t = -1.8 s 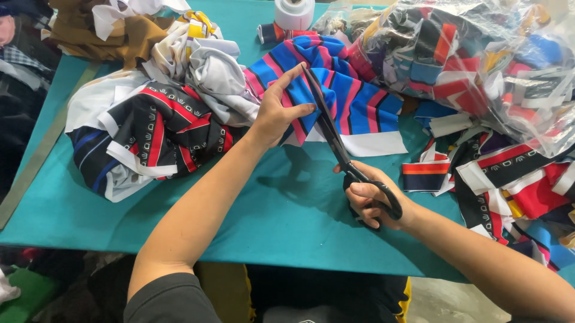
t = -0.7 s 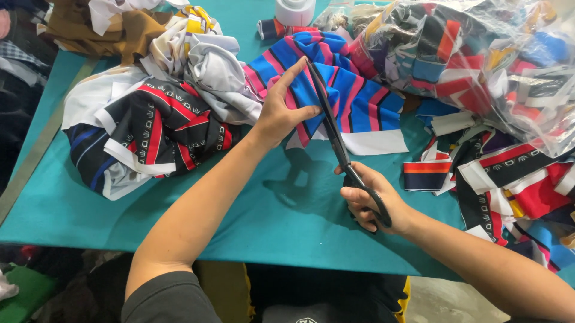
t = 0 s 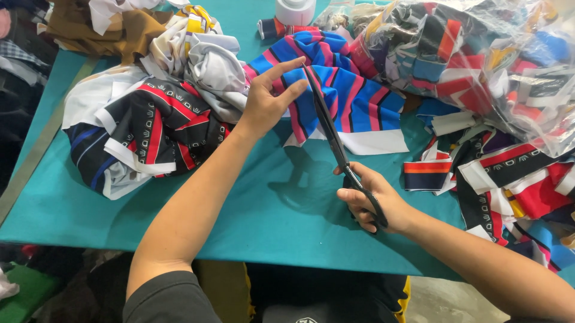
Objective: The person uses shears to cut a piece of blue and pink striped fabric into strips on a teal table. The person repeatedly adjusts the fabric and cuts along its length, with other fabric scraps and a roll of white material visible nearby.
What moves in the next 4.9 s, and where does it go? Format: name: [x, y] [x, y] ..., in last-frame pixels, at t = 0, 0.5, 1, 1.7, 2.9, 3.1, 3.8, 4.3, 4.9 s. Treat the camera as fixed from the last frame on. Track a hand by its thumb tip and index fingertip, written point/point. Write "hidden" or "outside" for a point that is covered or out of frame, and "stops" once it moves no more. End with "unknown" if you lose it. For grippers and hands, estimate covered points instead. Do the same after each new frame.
left hand: [306, 82]/[306, 60] [317, 103]/[305, 55] [321, 107]/[308, 56] [321, 104]/[309, 54] [318, 104]/[311, 55] [319, 104]/[308, 55] [320, 107]/[310, 55] [311, 91]/[304, 57] [321, 105]/[309, 54]

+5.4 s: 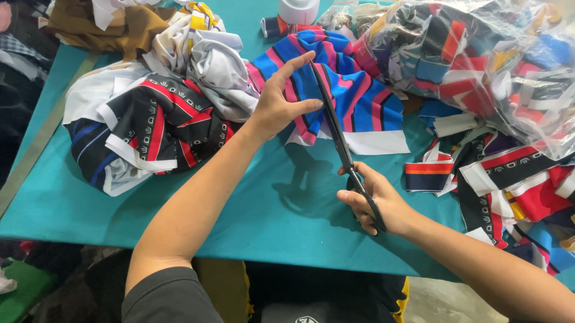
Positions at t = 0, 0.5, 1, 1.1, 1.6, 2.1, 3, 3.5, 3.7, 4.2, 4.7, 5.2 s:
left hand: [323, 104]/[314, 55] [312, 85]/[307, 50] [313, 103]/[314, 52] [312, 101]/[309, 50] [311, 89]/[305, 50] [326, 108]/[311, 52] [319, 91]/[312, 53] [321, 99]/[312, 51] [326, 103]/[311, 51] [326, 101]/[308, 49] [326, 105]/[310, 51] [329, 114]/[313, 56]

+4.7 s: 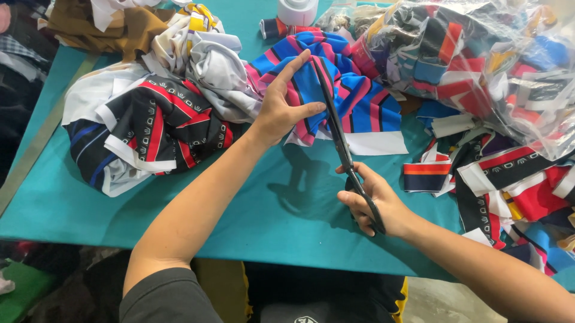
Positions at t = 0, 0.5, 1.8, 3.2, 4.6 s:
black shears: [346, 161] [346, 162] [350, 70] [442, 141] [349, 100]
left hand: [325, 106]/[309, 52] [328, 115]/[312, 57] [308, 103]/[313, 84] [310, 104]/[316, 89] [331, 114]/[325, 81]
right hand: [339, 195]/[335, 176] [337, 194]/[337, 179] [374, 118]/[372, 67] [429, 170]/[457, 138] [353, 145]/[364, 102]

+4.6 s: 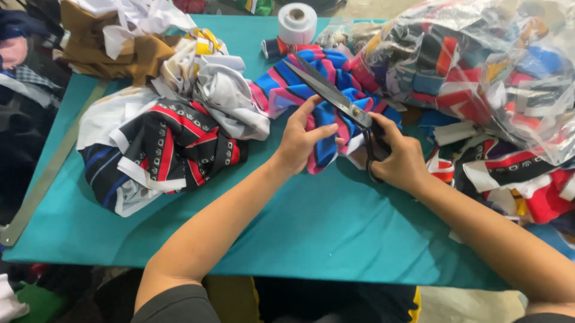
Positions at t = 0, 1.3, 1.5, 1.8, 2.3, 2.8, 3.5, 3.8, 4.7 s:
black shears: [355, 113] [377, 113] [387, 115] [431, 99] [388, 136] [392, 119] [370, 130] [392, 119] [377, 128]
blue and pink striped fabric: [322, 103] [325, 134] [328, 134] [335, 131] [351, 131] [343, 128] [331, 122] [333, 121] [338, 121]
left hand: [339, 127]/[332, 96] [292, 196]/[302, 184] [315, 133]/[306, 130] [345, 110]/[342, 100] [347, 166]/[341, 163] [324, 268]/[327, 253] [289, 115]/[285, 107] [297, 146]/[277, 136] [337, 140]/[321, 145]
right hand: [361, 156]/[371, 115] [391, 156]/[393, 117] [400, 156]/[407, 115] [434, 138]/[456, 98] [385, 171]/[397, 128] [389, 155]/[401, 118] [381, 164]/[387, 125] [387, 153]/[406, 117] [374, 166]/[385, 126]

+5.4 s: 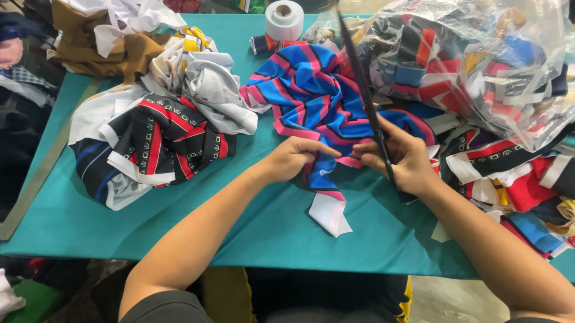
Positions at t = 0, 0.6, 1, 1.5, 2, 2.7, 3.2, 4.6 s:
black shears: [373, 118] [367, 112] [351, 123] [367, 127] [368, 143] [359, 144] [359, 146] [366, 150]
left hand: [311, 158]/[337, 155] [320, 157]/[343, 156] [315, 140]/[337, 135] [309, 132]/[327, 121] [317, 129]/[330, 125] [298, 119]/[313, 114] [303, 125]/[320, 129] [290, 99]/[289, 75]
right hand: [357, 160]/[368, 111] [354, 155]/[368, 125] [345, 171]/[357, 139] [362, 179]/[365, 142] [399, 167]/[355, 145] [402, 165]/[353, 142] [402, 167]/[352, 145] [422, 164]/[367, 152]

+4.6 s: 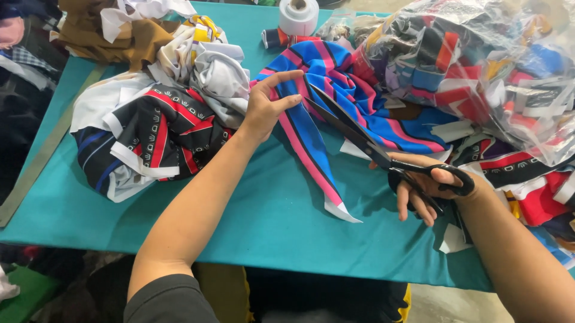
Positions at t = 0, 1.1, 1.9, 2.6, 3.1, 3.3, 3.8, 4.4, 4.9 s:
black shears: [379, 155] [350, 163] [350, 162] [347, 161] [347, 162] [347, 164] [393, 103] [348, 96] [397, 112]
blue and pink striped fabric: [334, 106] [337, 109] [338, 110] [337, 109] [337, 109] [335, 111] [319, 109] [313, 110] [321, 110]
left hand: [302, 97]/[302, 73] [317, 109]/[310, 66] [326, 117]/[309, 65] [324, 119]/[305, 62] [324, 121]/[307, 69] [286, 80]/[301, 68] [304, 101]/[309, 89] [308, 108]/[317, 94] [312, 116]/[321, 106]
right hand: [438, 174]/[380, 157] [377, 190]/[343, 161] [357, 198]/[341, 167] [348, 199]/[341, 167] [350, 199]/[336, 173] [352, 206]/[340, 169] [395, 165]/[403, 101] [351, 143]/[364, 96] [387, 170]/[407, 113]

